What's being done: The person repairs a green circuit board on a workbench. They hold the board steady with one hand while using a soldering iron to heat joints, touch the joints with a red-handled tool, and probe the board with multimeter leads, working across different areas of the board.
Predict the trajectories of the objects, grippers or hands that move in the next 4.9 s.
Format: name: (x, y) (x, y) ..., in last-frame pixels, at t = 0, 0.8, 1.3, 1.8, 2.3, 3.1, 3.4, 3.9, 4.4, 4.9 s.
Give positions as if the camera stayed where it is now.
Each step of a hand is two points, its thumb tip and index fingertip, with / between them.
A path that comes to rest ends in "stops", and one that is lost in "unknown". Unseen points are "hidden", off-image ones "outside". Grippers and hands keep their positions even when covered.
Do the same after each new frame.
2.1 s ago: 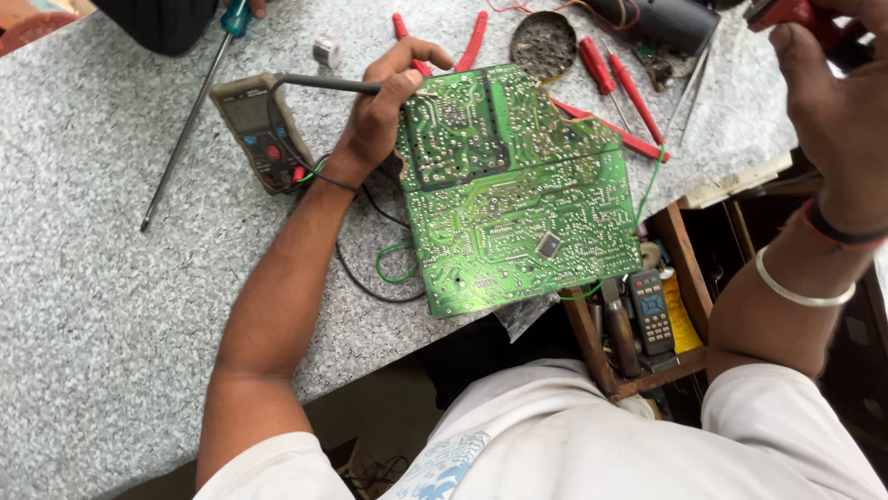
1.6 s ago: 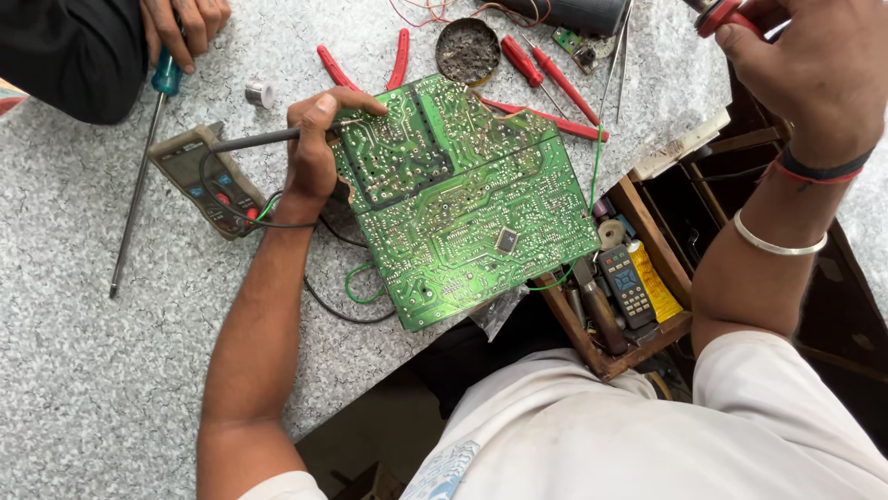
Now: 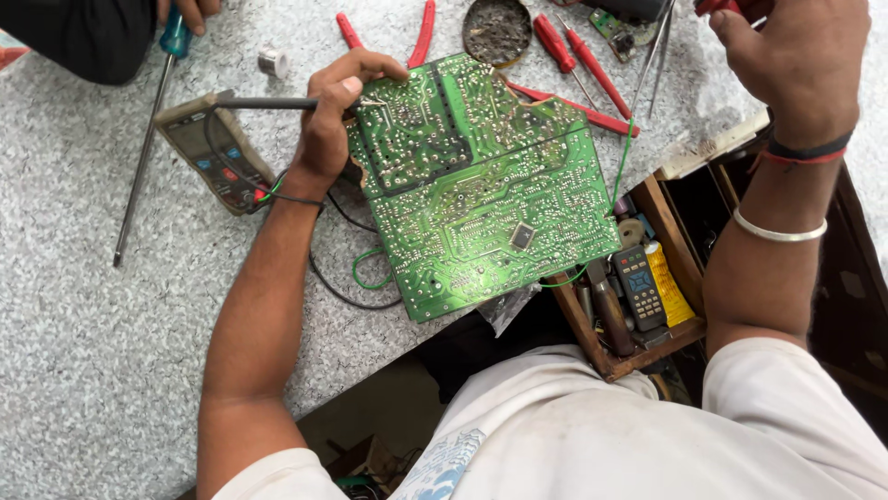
red-handled soldering iron: (719, 6) (708, 10) (700, 12) stops
small red screwdriver: (561, 54) (561, 54) (561, 54) (561, 54) (561, 54) (561, 54) (561, 54) (537, 15) outside outside
black multimeter probe: (291, 103) (297, 105) (294, 100) (295, 87) (300, 74) (277, 71) (274, 74) (303, 81) (303, 74) (291, 73)
green circuit board: (480, 189) (476, 196) (482, 191) (489, 182) (488, 169) (471, 153) (467, 153) (493, 166) (492, 159) (486, 161)
left hand: (351, 85)/(396, 79) (351, 86)/(391, 67) (354, 84)/(395, 65) (358, 71)/(398, 60) (357, 58)/(397, 49) (338, 55)/(375, 39) (337, 60)/(374, 42) (360, 61)/(396, 53) (362, 58)/(397, 47) (357, 60)/(391, 48)

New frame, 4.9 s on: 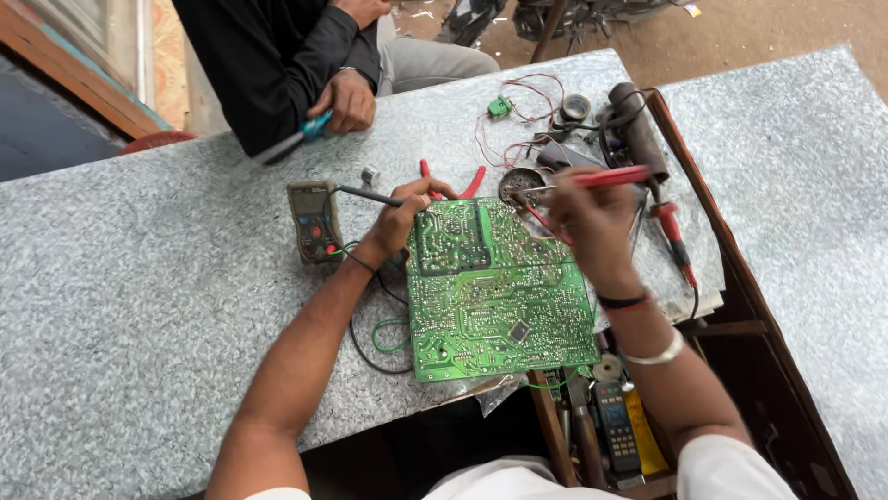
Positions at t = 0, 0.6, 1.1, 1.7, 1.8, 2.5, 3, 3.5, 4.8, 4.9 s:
small red screwdriver: (591, 179) (486, 210) (505, 217) (507, 223) (499, 220) (470, 176) (449, 187) (461, 195) (512, 204) (516, 205)
black multimeter probe: (379, 197) (379, 206) (371, 203) (365, 204) (365, 209) (371, 229) (372, 228) (370, 226) (367, 220) (364, 219)
green circuit board: (501, 292) (492, 299) (491, 298) (486, 293) (488, 298) (487, 310) stops
left hand: (427, 200)/(450, 199) (423, 212)/(448, 212) (419, 210)/(446, 208) (410, 211)/(438, 208) (412, 214)/(440, 211) (415, 228)/(443, 226) (417, 230)/(445, 226) (414, 227)/(443, 224) (412, 221)/(437, 217) (411, 220)/(437, 217)
right hand: (564, 184)/(562, 184) (488, 237)/(481, 234) (487, 233)/(477, 236) (490, 225)/(478, 233) (493, 229)/(481, 237) (517, 224)/(507, 237) (491, 243)/(483, 252) (485, 243)/(478, 252) stops

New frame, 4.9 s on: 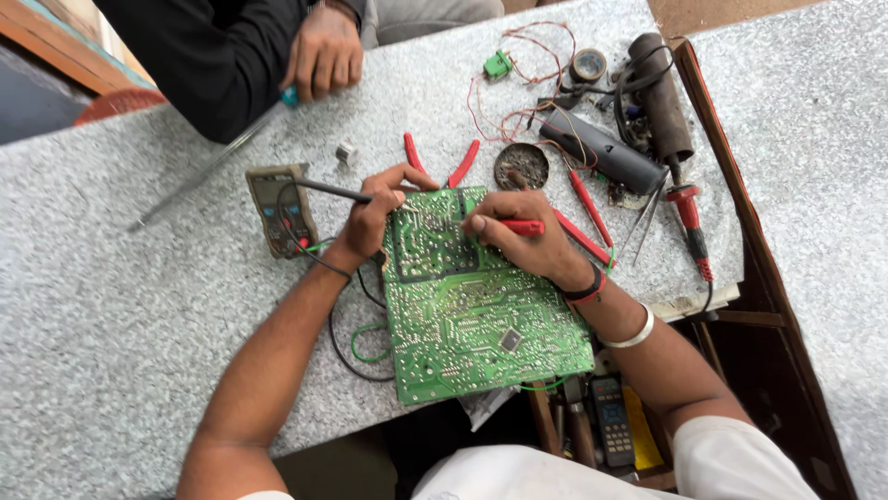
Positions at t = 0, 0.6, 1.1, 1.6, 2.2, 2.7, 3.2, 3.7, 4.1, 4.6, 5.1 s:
black multimeter probe: (347, 194) (349, 190) (349, 185) (345, 181) (343, 189) (343, 188) (342, 189) (343, 188) (342, 189) (328, 193) (330, 191)
green circuit board: (486, 294) (483, 293) (481, 283) (479, 279) (477, 289) (477, 289) (476, 289) (479, 289) (476, 291) (450, 299) (452, 299)
left hand: (399, 195)/(429, 189) (398, 193)/(429, 187) (396, 186)/(426, 181) (393, 181)/(423, 175) (392, 187)/(422, 181) (391, 187)/(422, 181) (391, 188)/(421, 182) (392, 187)/(421, 183) (391, 187)/(421, 182) (380, 192)/(411, 184) (380, 190)/(410, 183)

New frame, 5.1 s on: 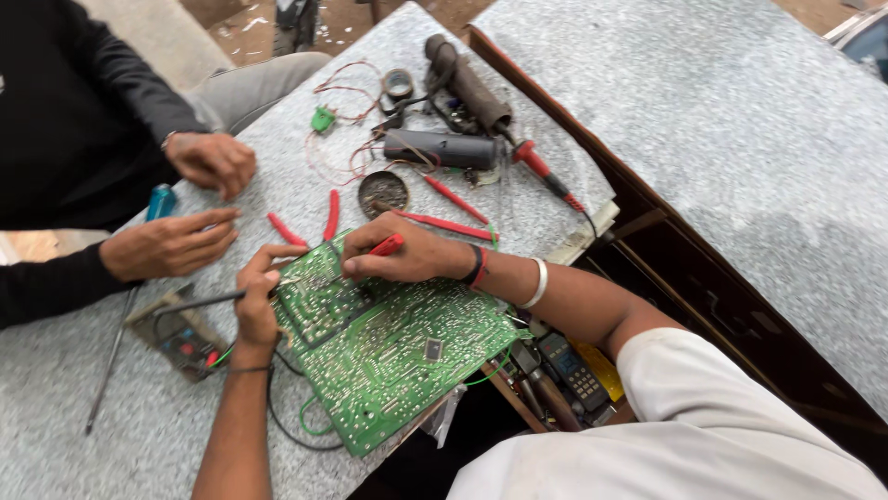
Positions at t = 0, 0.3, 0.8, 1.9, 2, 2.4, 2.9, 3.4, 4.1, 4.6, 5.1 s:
small red screwdriver: (380, 250) (380, 246) (385, 243) (386, 242) (386, 241) (387, 242) (387, 242) (389, 240) (388, 242) (388, 239) (396, 233)
black multimeter probe: (225, 297) (229, 291) (233, 288) (234, 286) (234, 287) (234, 288) (235, 285) (236, 285) (240, 286) (241, 283) (247, 277)
green circuit board: (390, 335) (399, 324) (403, 316) (404, 315) (403, 315) (403, 316) (404, 315) (405, 315) (407, 311) stops
left hand: (272, 274)/(302, 252) (274, 270)/(305, 250) (278, 265)/(308, 248) (278, 263)/(308, 246) (278, 263)/(309, 246) (279, 265)/(309, 247) (279, 264)/(309, 246) (281, 263)/(311, 244) (283, 263)/(312, 243) (283, 262)/(311, 244) (290, 259)/(319, 239)
right hand: (351, 272)/(353, 274) (352, 265)/(357, 272) (354, 258)/(361, 266) (355, 257)/(364, 266) (355, 257)/(364, 266) (355, 257)/(363, 267) (354, 257)/(365, 267) (357, 257)/(367, 266) (359, 256)/(366, 264) (359, 253)/(365, 263) (366, 248)/(373, 258)

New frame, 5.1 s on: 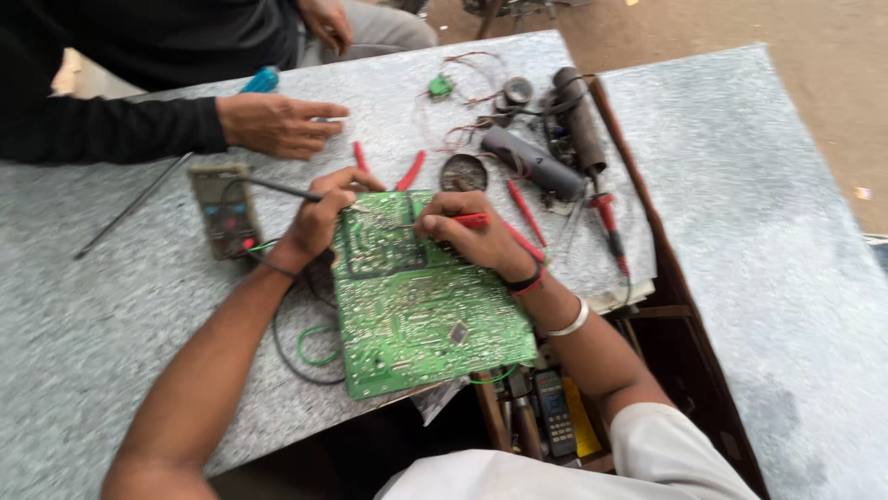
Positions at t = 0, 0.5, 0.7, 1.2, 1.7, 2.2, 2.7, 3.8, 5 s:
small red screwdriver: (458, 221) (455, 219) (454, 219) (494, 274) (479, 224) (458, 223) (469, 218) (476, 188) (476, 195)
black multimeter probe: (298, 193) (295, 190) (296, 188) (293, 189) (290, 197) (274, 200) (285, 196) (280, 184) (292, 176)
green circuit board: (430, 293) (430, 284) (430, 285) (429, 287) (425, 300) (394, 310) (418, 300) (411, 288) (417, 279)
left hand: (347, 196)/(377, 192) (347, 195)/(375, 191) (347, 195)/(376, 191) (345, 195)/(374, 192) (341, 199)/(369, 196) (327, 202)/(358, 197) (335, 197)/(363, 194) (330, 186)/(359, 187) (342, 178)/(367, 184)
right hand: (427, 221)/(424, 232) (424, 217)/(423, 230) (424, 217)/(423, 230) (460, 251)/(478, 255) (441, 218)/(459, 228) (428, 221)/(447, 226) (435, 212)/(447, 225) (443, 184)/(448, 205) (445, 179)/(428, 200)

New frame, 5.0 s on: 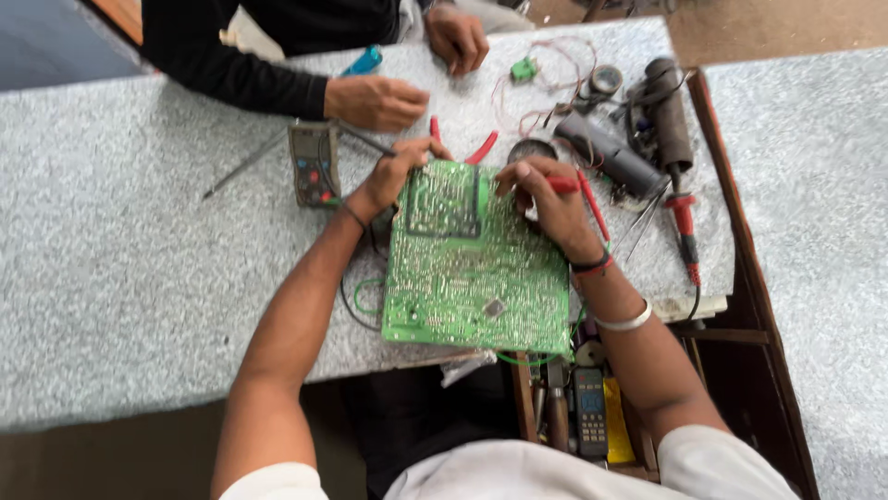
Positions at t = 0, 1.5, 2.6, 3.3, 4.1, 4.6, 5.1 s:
small red screwdriver: (549, 183) (535, 193) (533, 195) (537, 188) (539, 188) (535, 189) (531, 191)
right hand: (520, 164)/(501, 183) (503, 177)/(496, 185) (502, 183)/(495, 187) (506, 178)/(498, 184) (508, 178)/(499, 183) (504, 178)/(495, 183) (501, 179)/(492, 185)

